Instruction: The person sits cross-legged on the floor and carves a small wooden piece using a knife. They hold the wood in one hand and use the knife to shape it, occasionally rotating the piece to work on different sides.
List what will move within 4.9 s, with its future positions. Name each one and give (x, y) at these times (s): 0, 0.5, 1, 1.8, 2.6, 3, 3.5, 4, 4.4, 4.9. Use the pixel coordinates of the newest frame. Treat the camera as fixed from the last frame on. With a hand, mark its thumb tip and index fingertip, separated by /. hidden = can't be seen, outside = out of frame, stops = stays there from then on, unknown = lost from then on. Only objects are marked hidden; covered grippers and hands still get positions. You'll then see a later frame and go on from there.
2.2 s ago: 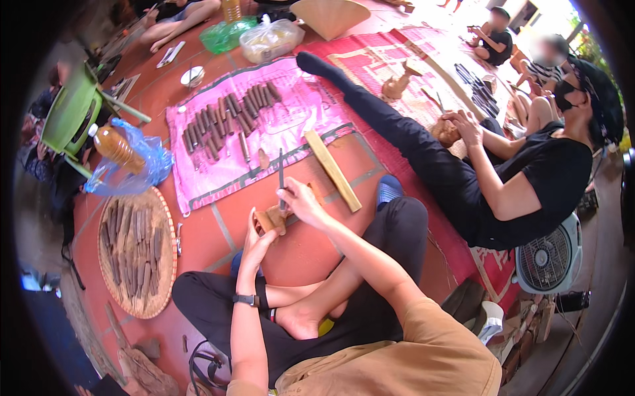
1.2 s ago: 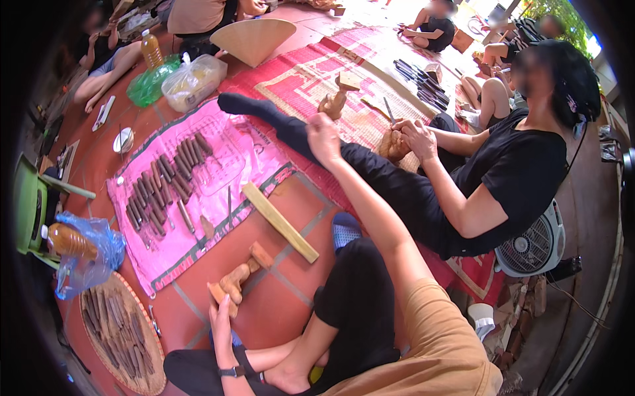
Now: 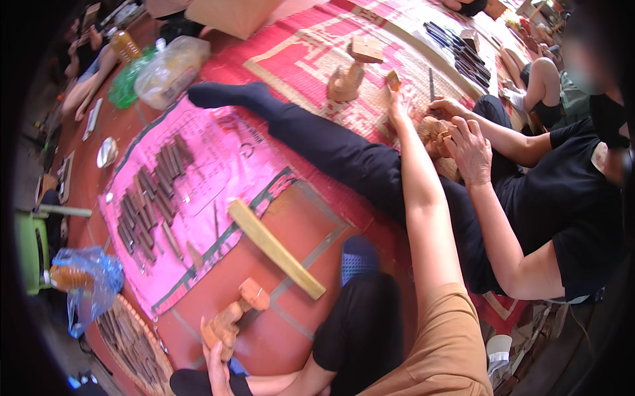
carved wooden figurine: (232, 317) (248, 309) (164, 310) (158, 318) (159, 315) (158, 314) (157, 314) (158, 313) (169, 312) (176, 309)
orange-handled paintbrush: (394, 85) (371, 128) outside (241, 366) (270, 380) (238, 385) (214, 368) (238, 321) (246, 298) (316, 266)
long flat wooden stick: (276, 249) (276, 249) (276, 249) (276, 249) (276, 249) (276, 249) (276, 249) (276, 249) (276, 249) (287, 230)
left hand: (219, 342)/(205, 319) (251, 336)/(221, 313) (167, 337)/(176, 317) (162, 344)/(170, 321) (163, 340)/(171, 319) (163, 341)/(170, 319) (163, 340)/(171, 320) (165, 339)/(172, 318) (172, 337)/(180, 319) (178, 335)/(185, 317)
right hand: (399, 90)/(409, 86) (379, 124)/(378, 110) (262, 375)/(253, 365) (266, 316)/(266, 313) (289, 341)/(290, 336) (257, 341)/(261, 337) (228, 326)/(231, 323) (267, 267)/(270, 264) (272, 238)/(284, 239) (286, 236)/(302, 221)

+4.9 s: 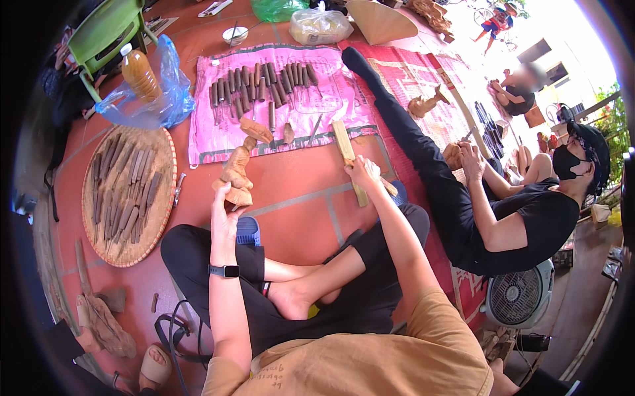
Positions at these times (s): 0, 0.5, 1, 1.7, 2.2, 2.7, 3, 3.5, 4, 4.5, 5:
carved wooden figurine: (239, 162) (252, 164) (259, 169) (274, 174) (298, 195) (302, 202) (309, 206) (309, 209) (311, 208) stops
orange-handled paintbrush: (375, 179) (408, 172) (349, 163) (331, 183) (374, 166) (365, 145) (332, 154) (367, 143) (373, 142) (378, 141) (383, 163)
long flat wooden stick: (349, 161) (392, 155) (408, 148) stops
left hand: (225, 184)/(233, 180) (236, 185)/(242, 181) (243, 188)/(250, 185) (257, 194)/(261, 191) (279, 208)/(278, 201) (288, 217)/(280, 204) (296, 221)/(286, 204) (300, 219)/(279, 200) (303, 217)/(285, 202) (302, 213)/(287, 202) (302, 212)/(286, 201)
right hand: (343, 167)/(357, 164) (386, 156)/(394, 157) (346, 157)/(345, 163) (336, 174)/(339, 174) (370, 162)/(371, 163) (363, 145)/(364, 144) (332, 151)/(330, 151) (366, 140)/(365, 142) (374, 139)/(373, 139) (378, 142)/(378, 141) (385, 155)/(385, 154)

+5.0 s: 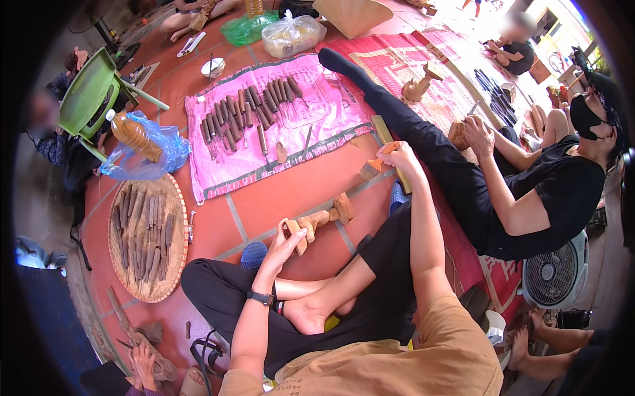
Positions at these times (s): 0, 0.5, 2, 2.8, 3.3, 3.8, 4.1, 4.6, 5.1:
thin metal carving knife: (308, 140) (308, 140) (312, 139) (315, 196) (314, 195) (310, 204) (314, 203) (315, 198) (299, 197)
orange-handled paintbrush: (379, 161) (344, 131) (333, 145) stops
left hand: (304, 230)/(290, 220) (303, 230)/(288, 221) (318, 238)/(298, 216) (312, 246)/(280, 217) (304, 239)/(280, 217) stops
right hand: (381, 152)/(381, 151) (344, 147)/(344, 132) (313, 147)/(318, 148) (303, 209)/(306, 209) (300, 210)/(302, 211) (299, 218)/(304, 217) (302, 213)/(309, 214) (303, 210)/(306, 211) (294, 219)/(296, 220)

